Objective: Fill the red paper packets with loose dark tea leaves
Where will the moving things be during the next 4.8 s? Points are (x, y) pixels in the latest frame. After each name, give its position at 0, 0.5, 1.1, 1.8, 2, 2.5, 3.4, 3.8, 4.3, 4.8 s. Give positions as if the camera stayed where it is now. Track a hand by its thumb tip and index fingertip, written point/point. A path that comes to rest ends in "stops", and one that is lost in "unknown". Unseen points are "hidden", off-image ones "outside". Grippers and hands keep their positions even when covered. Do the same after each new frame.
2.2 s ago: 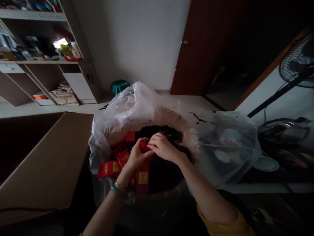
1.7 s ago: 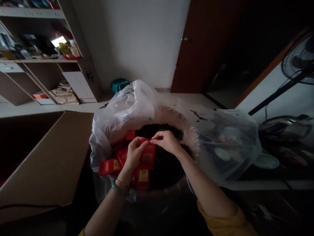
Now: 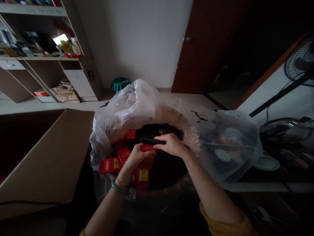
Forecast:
red paper packet: (148, 153) (146, 152) (145, 153) (143, 158) (144, 158) (130, 157) (132, 155) stops
black handheld heat sealer: (153, 141) (155, 142) (153, 142) (152, 143) (153, 143) (163, 139) (168, 138) hidden hidden hidden
left hand: (157, 151)/(154, 149) (156, 152)/(153, 148) (148, 141)/(148, 138) (149, 143)/(149, 140) (151, 148)/(146, 135) (136, 141)/(135, 148) unknown
right hand: (154, 146)/(151, 138) (155, 149)/(152, 139) (154, 147)/(151, 139) (152, 147)/(148, 142) (152, 148)/(149, 142) (160, 143)/(161, 139) (167, 140)/(168, 139) (154, 139)/(151, 132) (156, 137)/(151, 133) (154, 140)/(157, 145)

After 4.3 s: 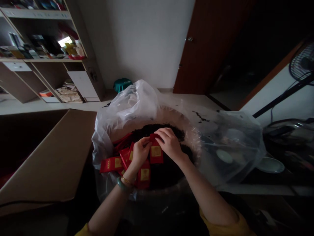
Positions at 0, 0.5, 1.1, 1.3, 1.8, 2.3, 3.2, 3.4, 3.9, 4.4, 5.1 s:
red paper packet: (156, 149) (154, 151) (155, 136) (152, 138) (153, 141) (154, 141) (147, 142) (148, 142) (145, 141) stops
left hand: (153, 143)/(153, 138) (152, 143)/(154, 138) (147, 137)/(149, 134) (140, 133)/(145, 131) (150, 140)/(150, 135) (146, 136)/(148, 134) (150, 146)/(147, 136) (150, 146)/(147, 136) (149, 145)/(145, 136) stops
right hand: (157, 137)/(151, 133) (155, 140)/(158, 145) (156, 138)/(158, 140) (152, 144)/(152, 140) (155, 140)/(154, 143) (160, 136)/(153, 140) (174, 173)/(167, 150) (175, 175)/(163, 148) (158, 150)/(155, 139) (150, 162)/(146, 144) (157, 137)/(152, 133)

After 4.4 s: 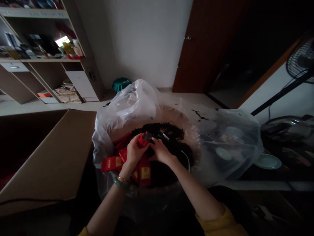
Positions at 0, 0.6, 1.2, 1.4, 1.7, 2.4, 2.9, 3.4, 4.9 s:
red paper packet: (143, 140) (145, 139) (146, 137) (145, 137) (143, 139) (143, 138) (145, 137) (150, 136) (154, 140)
left hand: (148, 144)/(143, 134) (148, 143)/(144, 133) (152, 142)/(144, 131) (152, 142)/(143, 131) (151, 142)/(142, 131) (150, 142)/(142, 131) (150, 142)/(142, 129) (151, 142)/(147, 133) (161, 146)/(155, 140)
right hand: (150, 161)/(146, 143) (157, 135)/(152, 132) (149, 133)/(144, 129) (150, 132)/(144, 129) (169, 175)/(164, 146) (161, 138)/(160, 133) (150, 135)/(148, 132) (153, 132)/(153, 137) (156, 139)/(155, 139)

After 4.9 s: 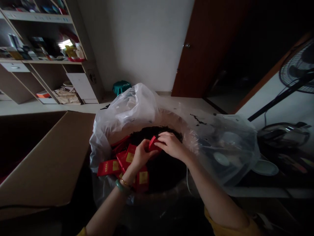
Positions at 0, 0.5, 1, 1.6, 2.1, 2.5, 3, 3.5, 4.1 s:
black handheld heat sealer: hidden hidden hidden hidden (165, 141) (158, 141) (155, 144) stops
red paper packet: (153, 144) (152, 153) (151, 153) (149, 153) (147, 153) (149, 153) (150, 158) stops
left hand: (159, 151)/(153, 144) (154, 145)/(154, 142) (152, 143)/(151, 144) (156, 148)/(154, 147) (153, 148)/(152, 148) (156, 150)/(154, 149) stops
right hand: (154, 143)/(154, 143) (153, 150)/(152, 147) (154, 143)/(154, 138) (161, 135)/(159, 134) (165, 146)/(166, 142) (160, 147)/(158, 137) (156, 149)/(153, 141) stops

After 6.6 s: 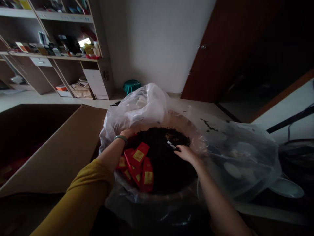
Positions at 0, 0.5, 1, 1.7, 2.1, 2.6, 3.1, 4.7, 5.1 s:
red paper packet: hidden hidden (158, 142) (149, 149) (152, 145) (161, 145) (157, 148) stops
left hand: (138, 124)/(138, 122) (139, 130)/(138, 128) (157, 141)/(156, 141) (149, 146)/(148, 137) (149, 143)/(151, 141) (158, 152)/(157, 144) (158, 151)/(159, 150) (148, 142)/(154, 141) (149, 142)/(154, 140)
right hand: (175, 151)/(175, 149) (174, 152)/(174, 149) (163, 142)/(162, 135) (154, 146)/(153, 143) (158, 142)/(156, 139) (167, 140)/(166, 132) (163, 143)/(160, 134) unknown

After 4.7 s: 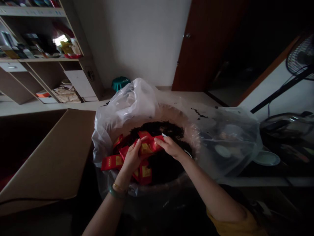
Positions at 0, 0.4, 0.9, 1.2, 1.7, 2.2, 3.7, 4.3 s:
red paper packet: (150, 146) (150, 144) (155, 146) (148, 144) (144, 141) stops
left hand: (140, 137)/(147, 136) (141, 137)/(147, 135) (155, 150)/(155, 136) (151, 147)/(148, 139) (148, 147)/(140, 136) (146, 146)/(140, 136) (151, 144)/(146, 136) (150, 144)/(144, 136)

